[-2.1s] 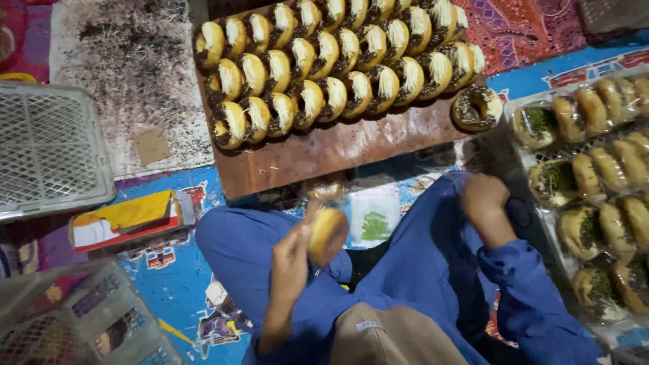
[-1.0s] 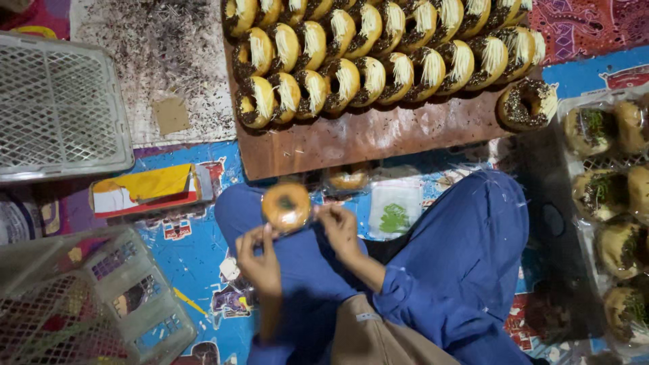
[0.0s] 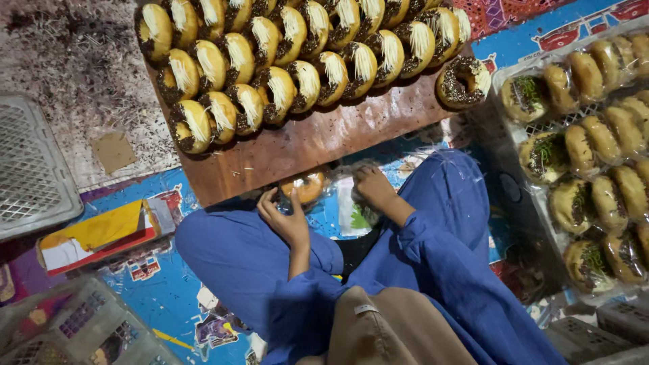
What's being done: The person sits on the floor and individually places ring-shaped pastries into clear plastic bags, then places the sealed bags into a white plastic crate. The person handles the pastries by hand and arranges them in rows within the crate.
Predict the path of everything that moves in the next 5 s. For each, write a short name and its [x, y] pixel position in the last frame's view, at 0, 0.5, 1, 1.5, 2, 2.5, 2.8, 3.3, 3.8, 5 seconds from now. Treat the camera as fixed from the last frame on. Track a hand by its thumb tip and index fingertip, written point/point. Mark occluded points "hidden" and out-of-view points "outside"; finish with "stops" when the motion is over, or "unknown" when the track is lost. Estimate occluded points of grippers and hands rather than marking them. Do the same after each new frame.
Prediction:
bagged ring pastry: [303, 187] [309, 185] [349, 211] outside outside outside outside stops
bagged ring pastry: hidden hidden [399, 224] outside outside outside outside outside hidden hidden
pair of bagged ring pastries: hidden hidden hidden [391, 177] [369, 180] [353, 181] [346, 182] [478, 233] outside outside
left hand: [295, 191]/[277, 192] [307, 181]/[303, 180] [391, 234]/[374, 211] [448, 226]/[462, 202] [359, 178]/[331, 178] [374, 181]/[355, 162] [380, 185]/[358, 156] [456, 202]/[473, 196] [629, 96]/[617, 57] [507, 172]/[498, 168]
right hand: [365, 191]/[361, 184] [308, 183]/[320, 161] [414, 202]/[392, 188] outside outside outside outside [513, 244]/[484, 188] outside outside

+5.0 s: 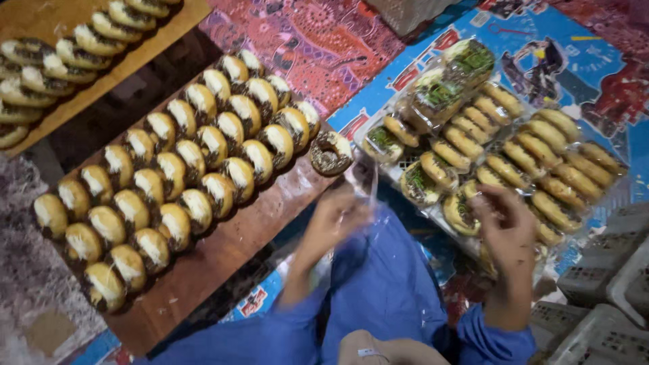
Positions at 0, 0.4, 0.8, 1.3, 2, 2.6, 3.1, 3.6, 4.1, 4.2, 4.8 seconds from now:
chocolate and cheese ring pastry: [331, 153] [331, 153] [331, 153] [331, 153] [328, 148] [250, 280] [226, 297] [284, 360] [256, 351] [209, 352] [235, 363]
clear plastic bag with green logo: hidden [301, 279] [296, 279] [275, 265] [196, 279] [198, 298] [179, 329] outside [243, 353] outside outside
left hand: [367, 221]/[363, 218] outside [263, 309]/[259, 302] [298, 281]/[298, 263] [172, 284]/[188, 268] [189, 312]/[193, 264] [207, 342]/[213, 284] [250, 346]/[254, 326] outside/[227, 335] outside/[170, 345] [182, 351]/[198, 350]
right hand: [475, 200]/[479, 187] [302, 260]/[300, 255] [296, 258]/[289, 250] [296, 287]/[286, 277] [336, 169]/[304, 126] [241, 329]/[248, 261] [234, 350]/outside outside/[195, 360] [277, 261]/[269, 259] [328, 223]/[331, 219] [218, 332]/[222, 330]

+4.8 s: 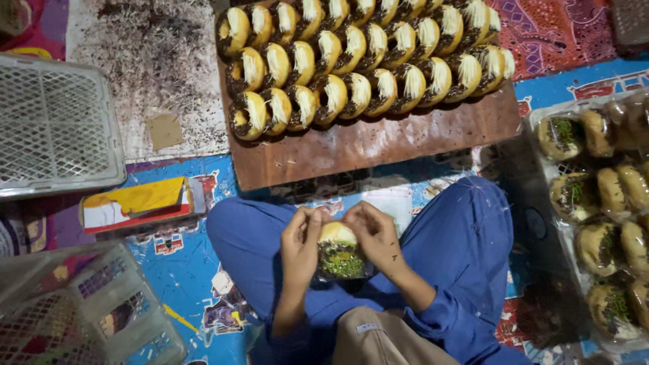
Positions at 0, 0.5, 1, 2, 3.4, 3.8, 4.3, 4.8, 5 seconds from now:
chocolate and cheese ring pastry: [340, 251] [292, 204] [335, 193] stops
chocolate and cheese ring pastry: [248, 116] [248, 116] [248, 116] [248, 116] [254, 191] [276, 178] [366, 269] [376, 270] [369, 265]
clear plastic bag with green logo: [341, 259] [293, 210] [335, 195] stops
clear plastic bag with green logo: hidden hidden [381, 224] [375, 230] [232, 185] [260, 176] [370, 264] [381, 273] [391, 252]
left hand: [317, 213]/[325, 221] [271, 219]/[269, 221] [327, 197]/[316, 200] [365, 217]/[345, 200] [234, 192]/[230, 175] [260, 189]/[280, 161] [355, 233]/[360, 225] [366, 256]/[365, 252] [351, 253]/[357, 242]
right hand: [346, 217]/[346, 218] [325, 208]/[321, 216] [383, 210]/[383, 202] [380, 217]/[380, 211] [244, 209]/[255, 152] [291, 216]/[291, 170] [358, 223]/[357, 204] [389, 264]/[375, 241] [425, 209]/[421, 200]

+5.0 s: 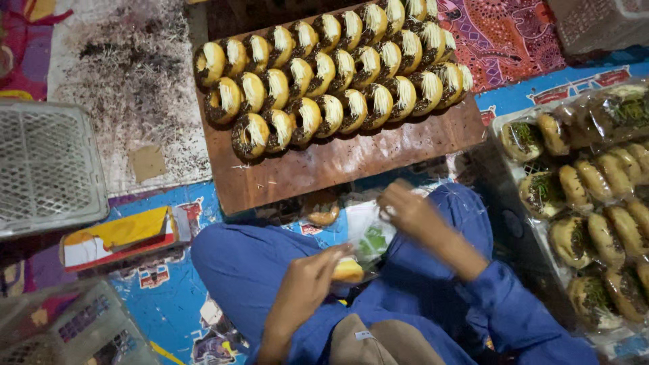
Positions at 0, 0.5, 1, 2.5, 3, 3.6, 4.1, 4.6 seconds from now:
chocolate and cheese ring pastry: [346, 270] [340, 226] [321, 271] [320, 207] stops
chocolate and cheese ring pastry: [249, 136] [249, 136] [249, 136] [249, 136] [249, 136] [265, 175] [282, 192] [359, 272]
clear plastic bag with green logo: [363, 253] [336, 227] [322, 274] [320, 209] stops
clear plastic bag with green logo: hidden hidden hidden hidden [249, 210] [207, 196] [267, 190] [358, 270]
left hand: [329, 260]/[334, 249] [339, 265]/[305, 236] [281, 238]/[289, 244] [385, 219]/[389, 219] [228, 206]/[241, 194] [175, 201]/[186, 191] [273, 201]/[284, 176] [343, 243]/[340, 229]
right hand: [397, 213]/[393, 205] [339, 244]/[344, 210] [334, 222]/[326, 231] [390, 238]/[384, 230] [272, 254]/[256, 231] [253, 186]/[261, 135] [281, 222]/[294, 169] [343, 243]/[329, 223]

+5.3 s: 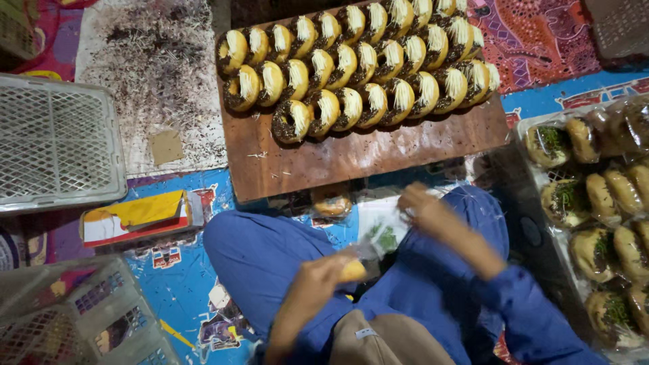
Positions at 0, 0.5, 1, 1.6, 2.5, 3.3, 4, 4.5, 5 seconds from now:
chocolate and cheese ring pastry: [350, 270] [338, 234] [306, 232] [333, 198] stops
chocolate and cheese ring pastry: [291, 121] [291, 121] [291, 121] [291, 121] [291, 121] [289, 121] [298, 214] [303, 210] [302, 224]
clear plastic bag with green logo: [367, 255] [335, 239] [308, 235] [333, 201] stops
clear plastic bag with green logo: hidden hidden hidden [376, 232] [386, 197] [218, 195] [269, 203] [290, 206] [294, 221]
left hand: [339, 261]/[345, 252] [318, 252]/[294, 227] [279, 222]/[279, 227] [314, 202]/[310, 208] [406, 236]/[413, 219] [192, 201]/[205, 189] [256, 211]/[261, 177] [292, 213]/[311, 184] [300, 219]/[320, 206]
right hand: [417, 209]/[413, 202] [338, 246]/[341, 221] [330, 211]/[327, 219] [384, 215]/[384, 210] [388, 224]/[385, 201] [289, 146]/[282, 90] [305, 236]/[318, 179] [311, 235]/[324, 192] [339, 258]/[315, 253]

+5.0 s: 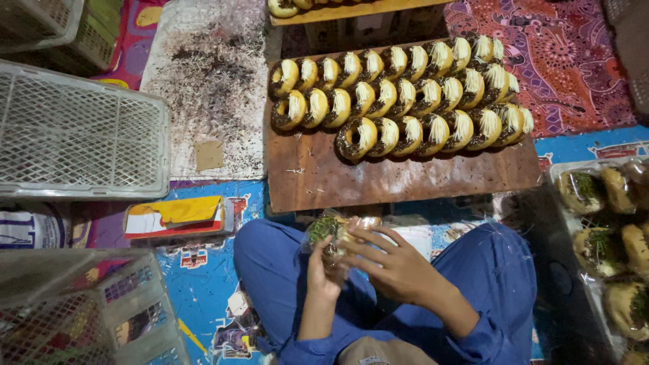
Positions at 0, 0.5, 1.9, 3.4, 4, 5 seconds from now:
chocolate and cheese ring pastry: [331, 237] [371, 277] [371, 288] [379, 290] [380, 303] [385, 304]
clear plastic bag with green logo: [326, 232] [369, 277] [371, 290] [379, 291] [381, 304] [387, 306]
left hand: [329, 232]/[350, 223] [341, 249]/[333, 234] [360, 278]/[367, 267] [367, 277]/[381, 282] [374, 302]/[382, 297] [370, 298]/[371, 300]
right hand: [367, 272]/[345, 263] [377, 280]/[372, 271] [379, 286]/[368, 258] [408, 288]/[401, 269] [390, 306]/[386, 286] [391, 298]/[380, 276]

